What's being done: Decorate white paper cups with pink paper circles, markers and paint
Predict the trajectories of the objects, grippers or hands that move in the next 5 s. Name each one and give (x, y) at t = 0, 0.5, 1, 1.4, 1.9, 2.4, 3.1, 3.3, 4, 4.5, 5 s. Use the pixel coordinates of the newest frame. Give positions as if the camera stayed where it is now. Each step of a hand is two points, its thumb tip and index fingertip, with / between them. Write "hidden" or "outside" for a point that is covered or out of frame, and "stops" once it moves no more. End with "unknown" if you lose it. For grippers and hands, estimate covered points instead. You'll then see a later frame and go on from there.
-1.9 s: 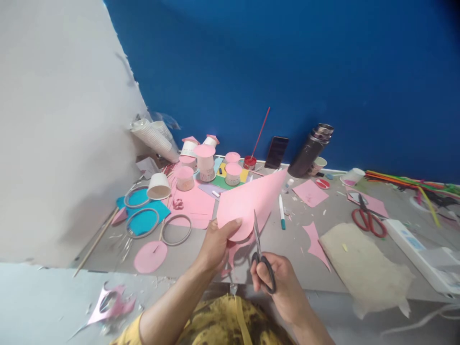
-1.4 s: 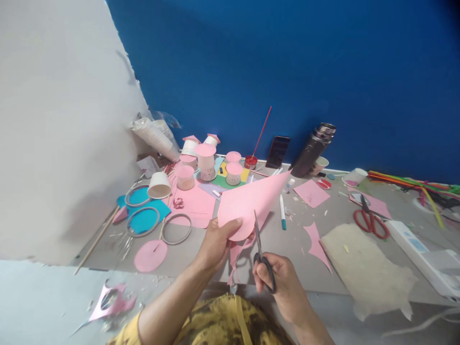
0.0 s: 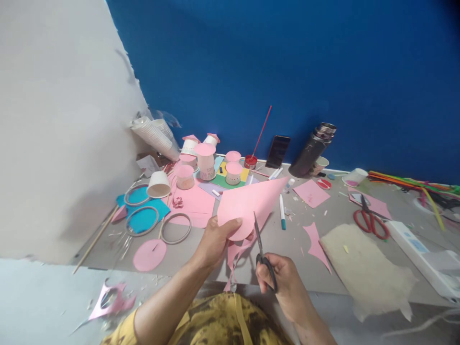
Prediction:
black-handled scissors: (262, 256) (261, 255) (262, 251) (261, 245) (262, 245) (263, 241) (265, 206) (261, 202) (262, 204) (263, 205) (266, 203)
large pink paper sheet: (253, 206) (253, 209) (255, 207) (255, 208) (260, 212) (262, 214) (261, 196) (256, 198) stops
left hand: (244, 220)/(247, 224) (245, 223)/(246, 225) (244, 219)/(244, 222) (244, 219)/(239, 227) (244, 219)/(235, 226) (244, 217)/(237, 222) (249, 181)/(244, 188) (244, 184)/(241, 189) (247, 185)/(243, 189) (246, 185)/(244, 186) (247, 186)/(245, 184)
right hand: (255, 265)/(260, 282) (258, 262)/(260, 280) (257, 259)/(261, 277) (257, 250)/(257, 268) (257, 251)/(259, 269) (258, 247)/(260, 265) (260, 208)/(264, 228) (256, 204)/(263, 222) (257, 207)/(261, 222) (257, 208)/(265, 224) (260, 209)/(268, 224)

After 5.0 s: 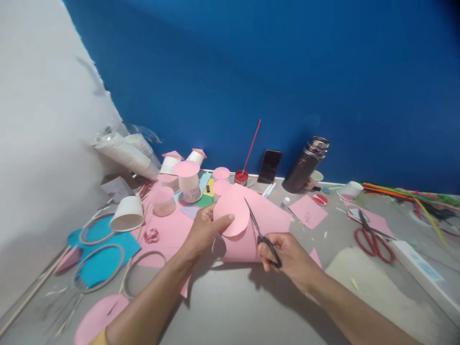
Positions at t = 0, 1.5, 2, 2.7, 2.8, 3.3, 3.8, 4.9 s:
black-handled scissors: (260, 237) (267, 221) (253, 235) (251, 239) stops
large pink paper sheet: (248, 235) (244, 232) (233, 233) (233, 240) (234, 241) (235, 242) stops
pink paper circle: (231, 215) (221, 210) (210, 208) (215, 212) (218, 213) (222, 215) stops
beige cloth piece: (374, 297) (330, 295) (320, 275) stops
left hand: (237, 217)/(235, 212) (226, 211)/(225, 210) (215, 207)/(216, 199) (220, 209)/(219, 198) (223, 213)/(223, 203) (226, 216)/(228, 208) (226, 217)/(227, 210) (226, 210)/(225, 208)
right hand: (254, 246)/(264, 265) (269, 232)/(264, 239) (255, 244)/(251, 255) (251, 246)/(253, 260) (251, 245)/(251, 259) (250, 243)/(247, 256) (250, 242)/(248, 256) (247, 244)/(253, 256)

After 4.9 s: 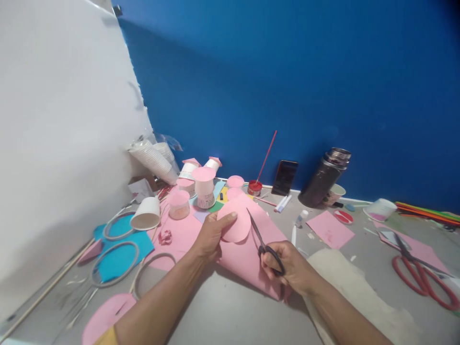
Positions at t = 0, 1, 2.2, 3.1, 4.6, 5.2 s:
large pink paper sheet: (249, 254) (249, 263) (248, 278) stops
pink paper circle: (234, 221) (235, 226) (235, 231) (234, 234) (234, 239) (232, 235)
left hand: (240, 214)/(238, 213) (243, 219)/(241, 220) (244, 226)/(241, 227) (243, 227)/(244, 223) (242, 235)/(241, 232) (240, 232)/(241, 226)
right hand: (262, 253)/(268, 269) (262, 255)/(271, 272) (262, 257)/(271, 274) (262, 261)/(271, 275) stops

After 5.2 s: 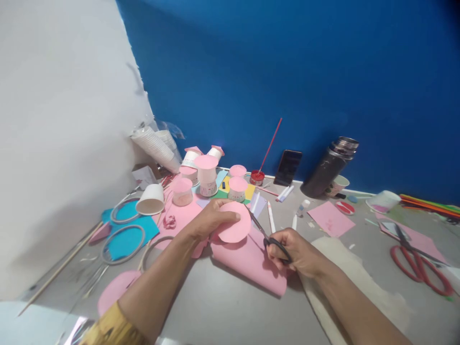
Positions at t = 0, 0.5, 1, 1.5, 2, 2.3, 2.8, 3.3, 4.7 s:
pink paper circle: (234, 221) (234, 225) (235, 227) (235, 226) (235, 226) (235, 226) (235, 225) (233, 228) (233, 242)
left hand: (241, 218)/(242, 213) (242, 223)/(240, 219) (243, 224)/(241, 222) (244, 223)/(241, 221) (244, 223)/(243, 220) (244, 223)/(242, 220) (244, 223)/(241, 221) (242, 226)/(241, 222) (242, 243)/(242, 236)
right hand: (264, 247)/(271, 259) (264, 253)/(272, 262) (264, 250)/(272, 262) (264, 249)/(272, 262) (264, 249)/(272, 261) (264, 251)/(272, 262) (265, 253)/(272, 262) (267, 258)/(273, 265) (268, 264)/(279, 271)

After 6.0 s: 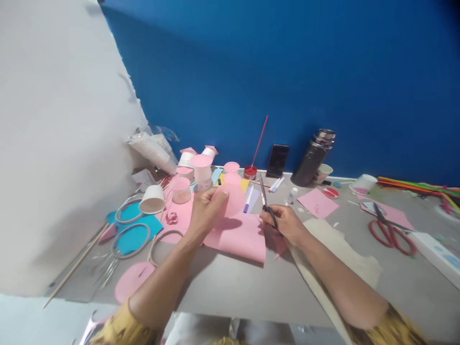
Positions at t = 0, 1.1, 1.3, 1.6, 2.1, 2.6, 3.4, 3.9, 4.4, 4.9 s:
black-handled scissors: (266, 206) (261, 212) (270, 204) (259, 220) (260, 226) (261, 234) stops
pink paper circle: (230, 200) (239, 234) (244, 216) (240, 213) (250, 228) (250, 228) (250, 217) (251, 218) stops
left hand: (229, 192)/(228, 201) (242, 226)/(241, 235) (246, 206)/(244, 213) (243, 206)/(245, 207) (256, 220)/(257, 224) (255, 217)/(256, 222) (258, 218)/(256, 212) (259, 220)/(260, 223) (257, 222)/(260, 219) (260, 225)/(256, 222)
right hand: (258, 213)/(265, 221) (259, 220)/(267, 226) (262, 209)/(259, 215) (260, 228)/(265, 227) (264, 233)/(263, 229) (261, 225)/(255, 222) (258, 217)/(262, 224) (259, 218)/(262, 222) (257, 219)/(259, 216) (256, 219)/(263, 227)

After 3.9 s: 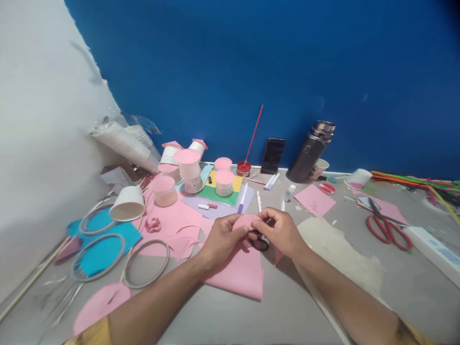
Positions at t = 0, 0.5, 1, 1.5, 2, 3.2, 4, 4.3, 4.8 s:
black-handled scissors: (260, 241) (260, 241) (260, 241) (260, 241) (260, 241) (260, 241) (253, 235) (251, 234) (257, 212)
pink paper circle: (247, 223) (247, 224) (248, 227) (248, 227) (247, 227) (247, 221) (231, 206) (225, 198) (214, 192)
left hand: (256, 226)/(257, 228) (254, 228)/(256, 223) (256, 231)/(251, 227) (254, 235)/(247, 225) (245, 236)/(239, 217) (250, 227)/(243, 218) (232, 212)/(226, 209) (224, 206)/(220, 210) (213, 199)/(211, 199)
right hand: (254, 222)/(259, 227) (253, 224)/(255, 220) (252, 224)/(260, 232) (252, 232)/(261, 241) (253, 232)/(259, 241) (259, 223)/(258, 216) (257, 232)/(259, 229) (262, 237)/(264, 239) (255, 228)/(255, 223)

